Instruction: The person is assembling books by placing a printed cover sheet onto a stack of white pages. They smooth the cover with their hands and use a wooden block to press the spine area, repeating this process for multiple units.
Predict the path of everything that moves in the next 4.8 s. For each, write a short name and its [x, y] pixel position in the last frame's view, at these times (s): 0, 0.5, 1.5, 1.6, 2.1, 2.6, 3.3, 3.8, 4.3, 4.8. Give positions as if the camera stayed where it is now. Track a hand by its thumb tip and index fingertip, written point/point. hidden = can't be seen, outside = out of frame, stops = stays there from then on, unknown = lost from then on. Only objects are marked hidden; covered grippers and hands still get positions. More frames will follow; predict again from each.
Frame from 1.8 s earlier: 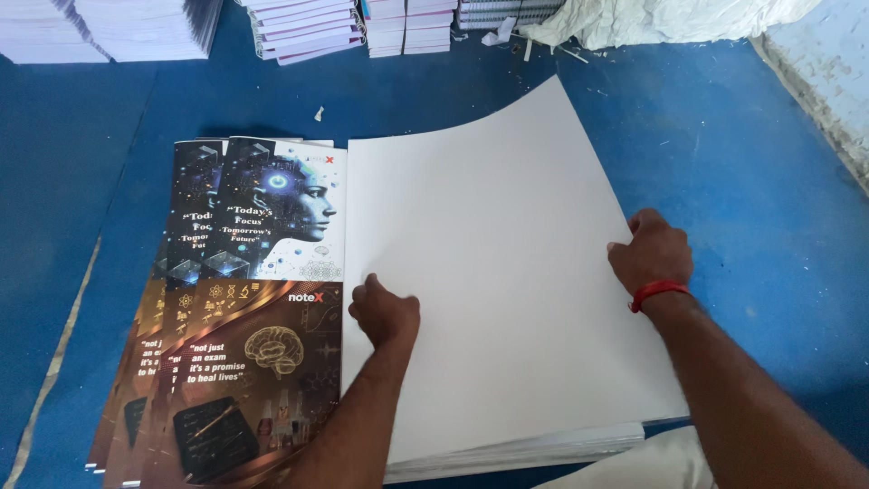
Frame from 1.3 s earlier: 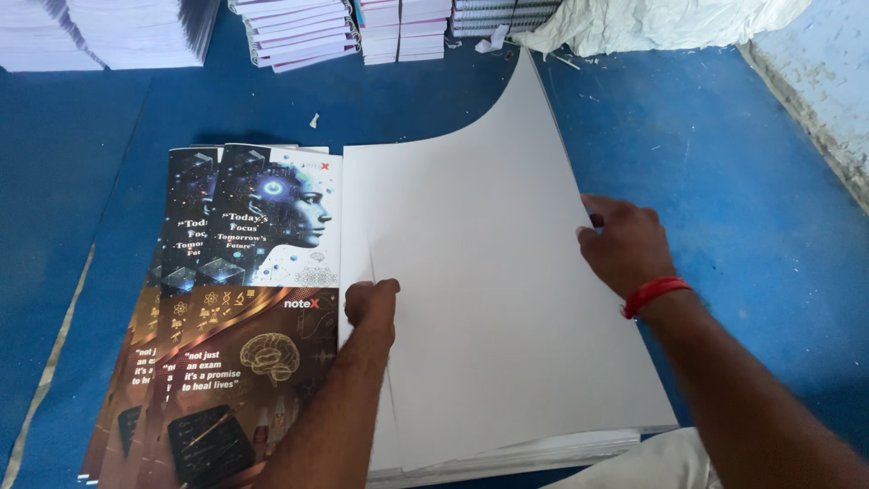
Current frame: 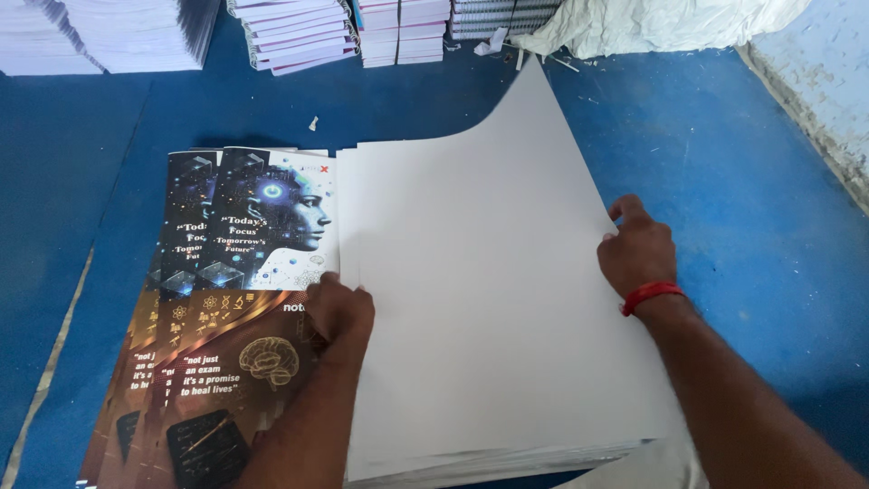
printed cover sheets with white backs: [492, 285] [505, 264] [480, 277] [487, 271] [481, 275] [481, 275] [483, 286] [469, 277] stops
left hand: [359, 290]/[337, 282] [364, 267]/[346, 279] [410, 265]/[401, 266] [414, 266]/[405, 267] [450, 279]/[427, 289] [462, 287]/[438, 292] [442, 294]/[424, 282] [440, 256]/[411, 270] stops
right hand: [612, 237]/[616, 215] [624, 221]/[629, 202] [509, 265]/[502, 254] [480, 282]/[464, 268] [458, 317]/[443, 310] [459, 317]/[443, 311] [486, 304]/[497, 230] [464, 301]/[484, 233] [460, 306]/[479, 237] [459, 306]/[477, 237]

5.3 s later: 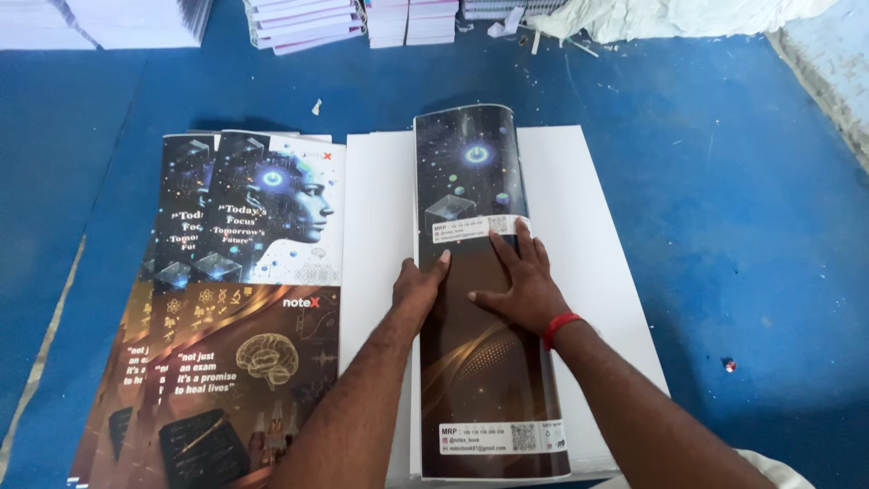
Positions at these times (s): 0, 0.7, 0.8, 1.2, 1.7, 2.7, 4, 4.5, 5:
left hand: [448, 255]/[422, 267] [448, 255]/[421, 265] [448, 254]/[422, 264] [448, 254]/[420, 263] [404, 271]/[393, 261] [408, 268]/[406, 273] [454, 293]/[455, 260] [458, 298]/[452, 262] [449, 297]/[452, 260]
right hand: [471, 301]/[493, 230] [471, 303]/[492, 234] [471, 302]/[492, 232] [471, 302]/[492, 233] [470, 304]/[488, 234] [466, 309]/[483, 244] [470, 310]/[483, 250] [467, 305]/[483, 243] [485, 144]/[503, 83]

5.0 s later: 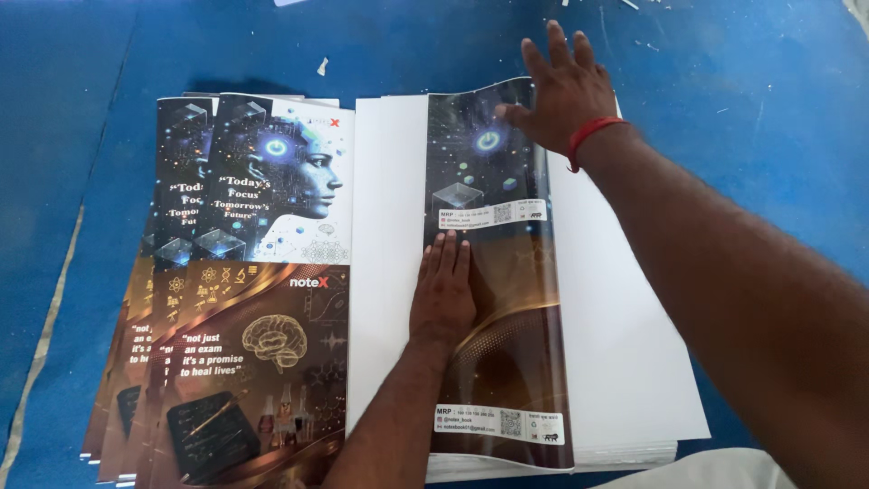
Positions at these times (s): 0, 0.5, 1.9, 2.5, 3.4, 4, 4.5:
right hand: [504, 112]/[528, 40] [494, 157]/[520, 113] [616, 289]/[636, 250] [522, 357]/[551, 288] [594, 462]/[607, 473] [499, 285]/[517, 240] [497, 283]/[520, 237]

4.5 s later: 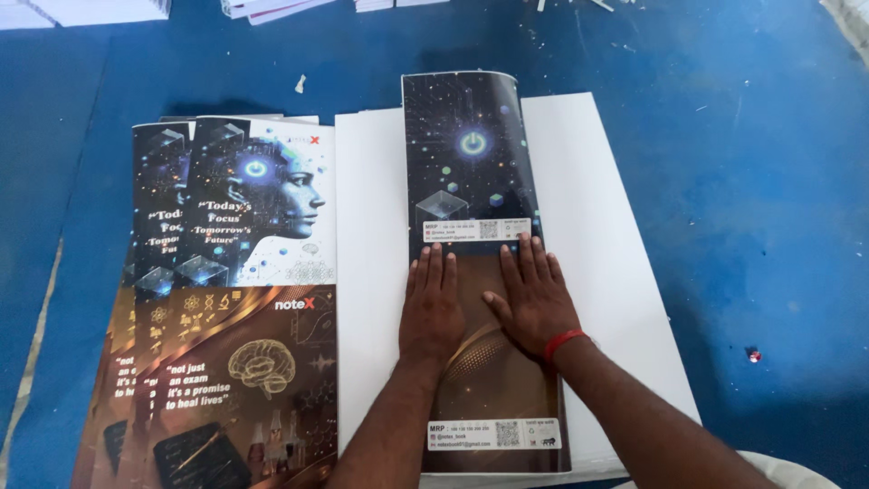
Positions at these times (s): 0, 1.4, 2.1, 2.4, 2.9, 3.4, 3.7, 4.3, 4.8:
right hand: [488, 294]/[508, 246] [517, 227]/[542, 236] [528, 209]/[541, 229] [525, 222]/[543, 249] [529, 250]/[545, 261] [589, 393]/[603, 380] [622, 478]/[654, 472] [513, 300]/[525, 258] [493, 349]/[521, 293]

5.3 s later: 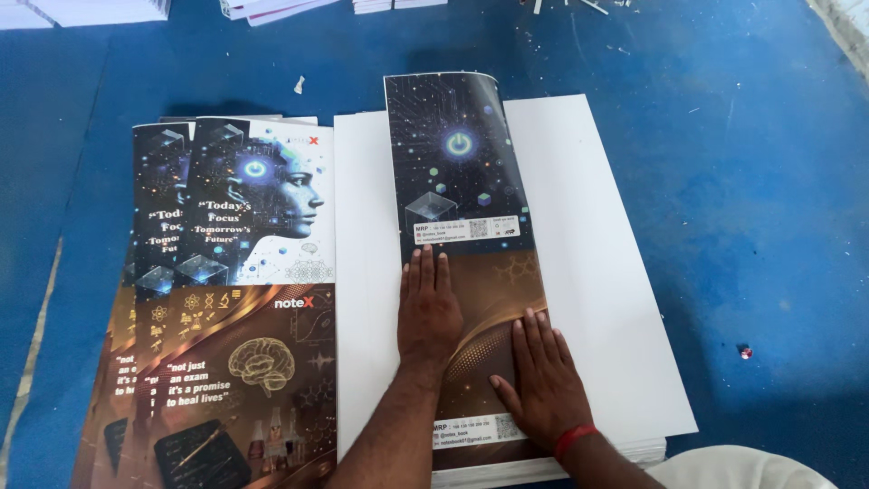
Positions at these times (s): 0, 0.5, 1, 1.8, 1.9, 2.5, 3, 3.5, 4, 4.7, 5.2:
right hand: [496, 375]/[522, 321] [493, 383]/[521, 328] [492, 331]/[520, 276] [486, 278]/[518, 226] [486, 278]/[519, 223] [500, 314]/[529, 261] [511, 368]/[539, 310] [521, 428]/[548, 362] [524, 478]/[554, 403] [527, 457]/[544, 400] [530, 387]/[536, 312]

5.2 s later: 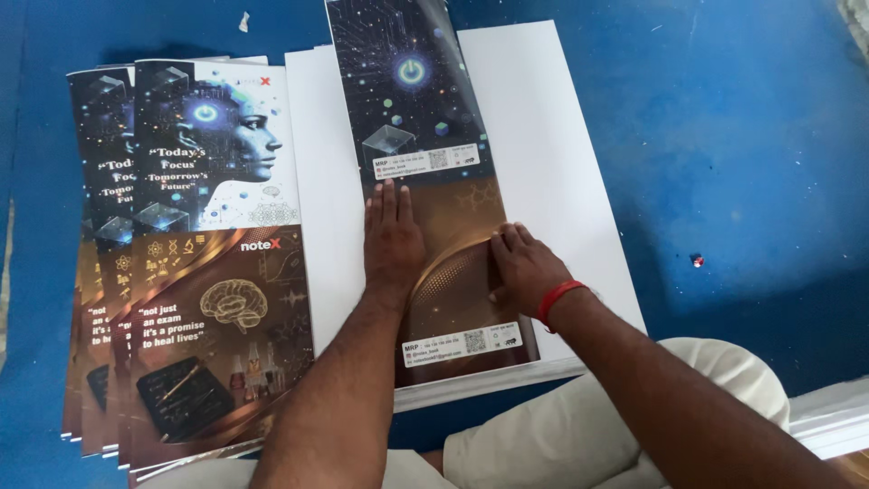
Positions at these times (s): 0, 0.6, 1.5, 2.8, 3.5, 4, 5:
left hand: [409, 220]/[401, 187] [429, 228]/[397, 188] [424, 231]/[401, 193] [430, 227]/[399, 190] stops
right hand: [492, 299]/[497, 229] [464, 244]/[481, 179] [455, 197]/[474, 152] [449, 190]/[471, 144] [444, 153]/[464, 110] [436, 134]/[460, 95] [427, 89]/[452, 52]

